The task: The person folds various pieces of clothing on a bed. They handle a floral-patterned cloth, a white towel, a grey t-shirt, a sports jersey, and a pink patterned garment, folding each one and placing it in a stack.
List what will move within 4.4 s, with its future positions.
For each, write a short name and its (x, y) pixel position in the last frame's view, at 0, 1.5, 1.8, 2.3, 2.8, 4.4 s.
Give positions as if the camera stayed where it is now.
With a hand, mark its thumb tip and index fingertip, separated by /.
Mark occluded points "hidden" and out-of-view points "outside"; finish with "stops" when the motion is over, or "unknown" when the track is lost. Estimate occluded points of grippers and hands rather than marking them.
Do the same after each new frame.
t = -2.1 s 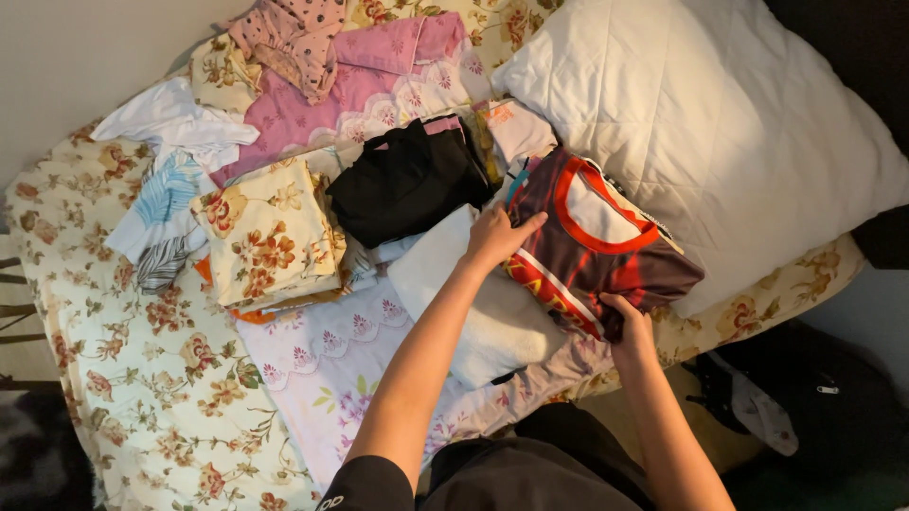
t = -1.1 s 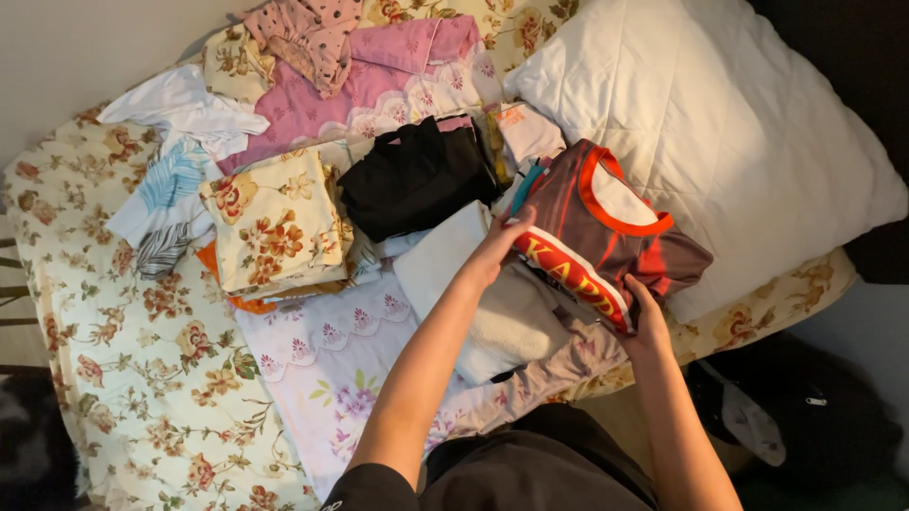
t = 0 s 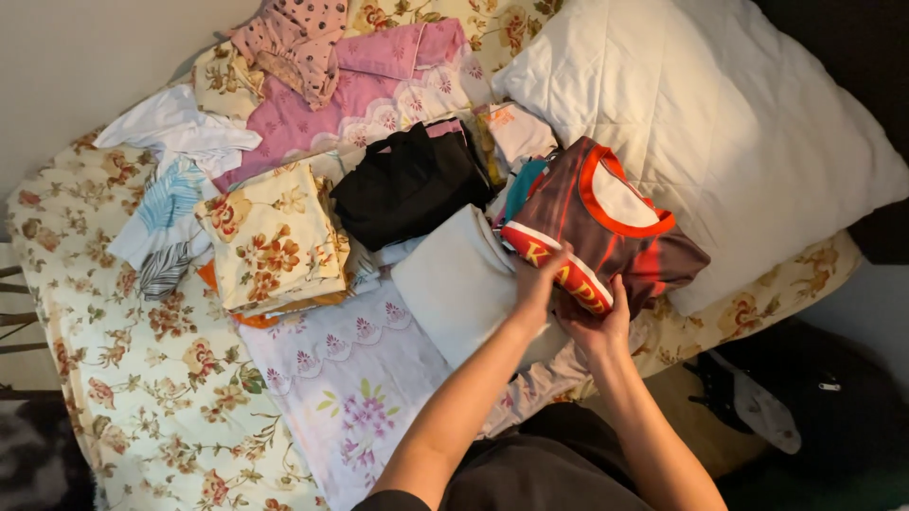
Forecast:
red and dark sports jersey: (599, 234) (595, 239) (566, 221) stops
pink garment with black pattern: (293, 43) (293, 43) (293, 43) (293, 43) (293, 43) (375, 292)
left hand: (584, 236)/(531, 244) (476, 262)/(464, 250) (371, 228)/(364, 222) (291, 159)/(289, 156) (300, 148)/(298, 147) (332, 348)/(336, 321)
right hand: (623, 271)/(587, 295) (513, 277)/(524, 245) (425, 259)/(421, 239) (320, 173)/(323, 158) (311, 146)/(306, 122) (366, 274)/(367, 282)

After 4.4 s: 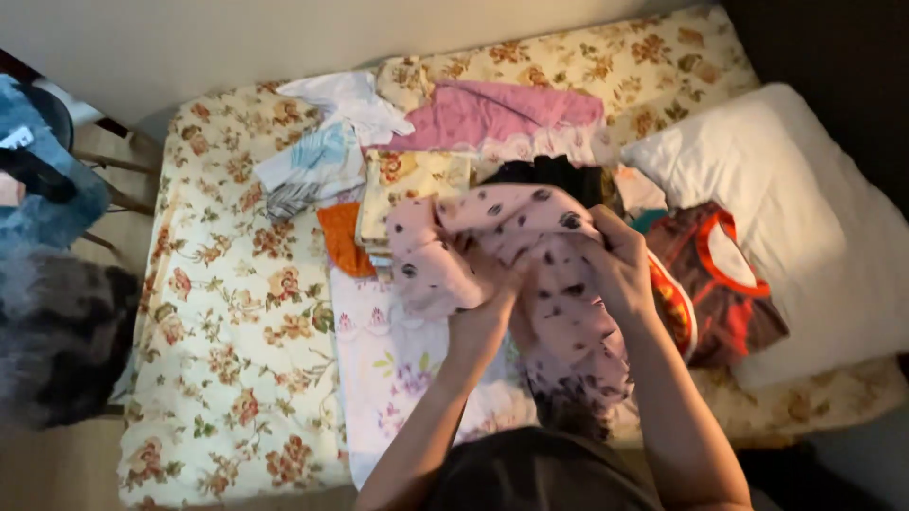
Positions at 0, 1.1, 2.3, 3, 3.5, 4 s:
pink garment with black pattern: (525, 270) (578, 275) (543, 314) (568, 276) (590, 303) (555, 286)
left hand: (513, 286)/(509, 271) (546, 324)/(540, 312) (405, 248)/(421, 251) (359, 247)/(372, 249) (369, 265)/(364, 266) (369, 243)/(377, 249)
right hand: (578, 230)/(573, 239) (638, 264)/(621, 260) (668, 283)/(661, 288) (797, 232)/(797, 239) (857, 278)/(855, 289) (762, 235)/(748, 246)

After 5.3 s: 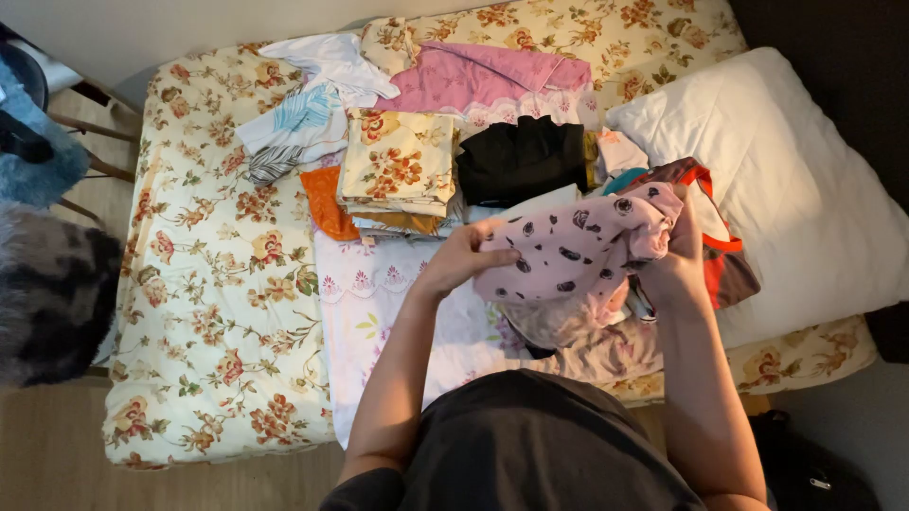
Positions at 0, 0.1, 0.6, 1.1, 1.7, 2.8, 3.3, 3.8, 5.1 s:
pink garment with black pattern: (571, 255) (568, 255) (570, 241) (545, 243) (506, 245) (522, 278) (563, 253) (572, 246) (577, 262)
left hand: (516, 259)/(512, 250) (508, 255)/(506, 236) (485, 274)/(485, 253) (481, 258)/(478, 237) (409, 205)/(440, 201) (484, 255)/(469, 223) (541, 218)/(550, 175) (590, 254)/(574, 233) (585, 257)/(574, 237)
right hand: (623, 236)/(647, 192) (635, 230)/(658, 189) (631, 214)/(657, 186) (627, 199)/(656, 172) (596, 217)/(609, 182) (580, 268)/(585, 261) (594, 301)/(603, 302) (581, 301)/(604, 306) (631, 324)/(650, 329)

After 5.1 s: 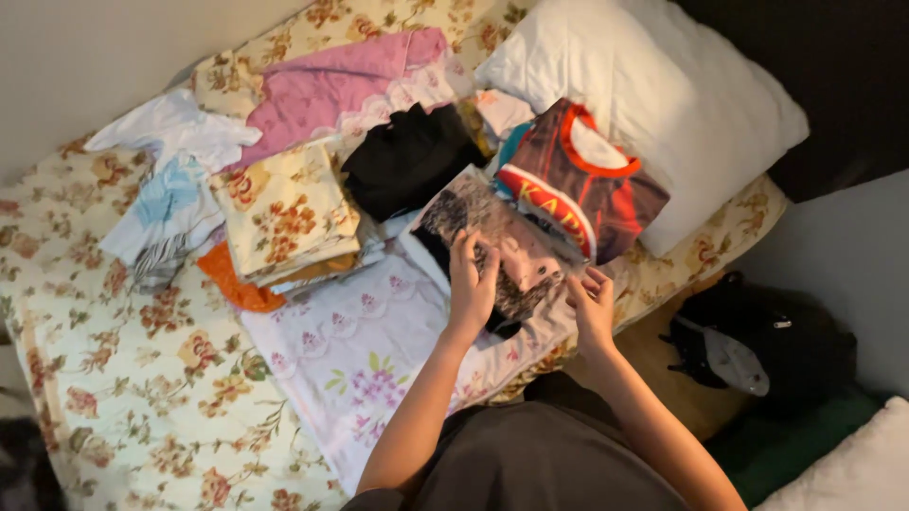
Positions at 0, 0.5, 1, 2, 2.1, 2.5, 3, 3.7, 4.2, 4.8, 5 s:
red and dark sports jersey: (582, 185) (587, 174) (602, 174) (609, 146) (604, 146) (597, 168) (597, 168) (649, 142) (593, 177) (603, 229) (603, 230)
pink garment with black pattern: (494, 248) (492, 213) stops
left hand: (497, 247)/(480, 228) (561, 210)/(525, 207) (550, 184)/(520, 189) (529, 198)/(521, 196) (529, 198)/(521, 197) (496, 208)/(489, 204) (478, 214)/(478, 211) (550, 182)/(541, 189) (547, 132)/(569, 121) (487, 177)/(524, 191) (557, 227)/(552, 231)
right hand: (570, 275)/(590, 269) (566, 250)/(604, 207) (547, 236)/(557, 182) (601, 177)/(596, 170) (588, 185)/(583, 172) (521, 211)/(519, 193) (507, 209)/(508, 191) (653, 164)/(660, 146) (587, 242)/(585, 212) (673, 211)/(666, 211) (665, 209)/(672, 199)

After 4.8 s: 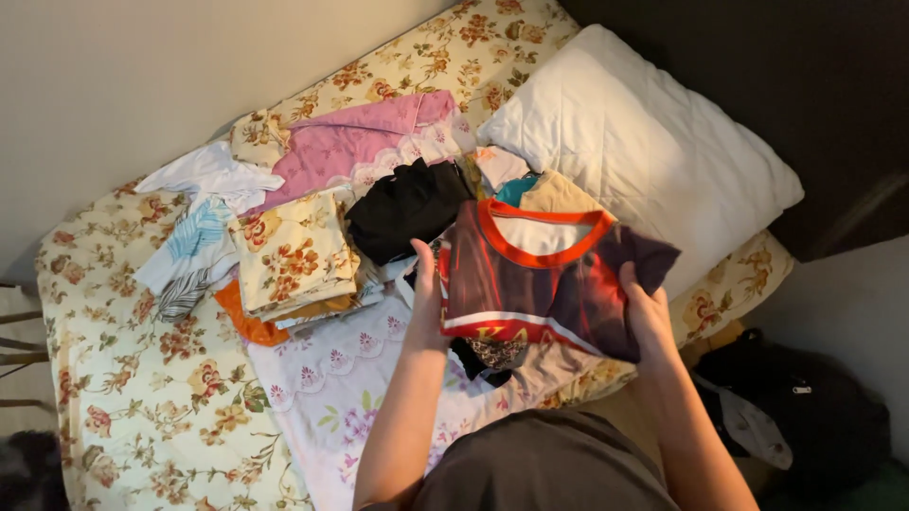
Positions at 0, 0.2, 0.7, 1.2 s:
red and dark sports jersey: (547, 281) (548, 282) (507, 321) (504, 326)
left hand: (431, 228)/(472, 242) (499, 277)/(498, 280) (504, 327)/(498, 311) (497, 331)/(506, 258)
right hand: (624, 266)/(623, 265) (614, 265)/(625, 255) (526, 307)/(527, 294) (536, 306)/(530, 309)

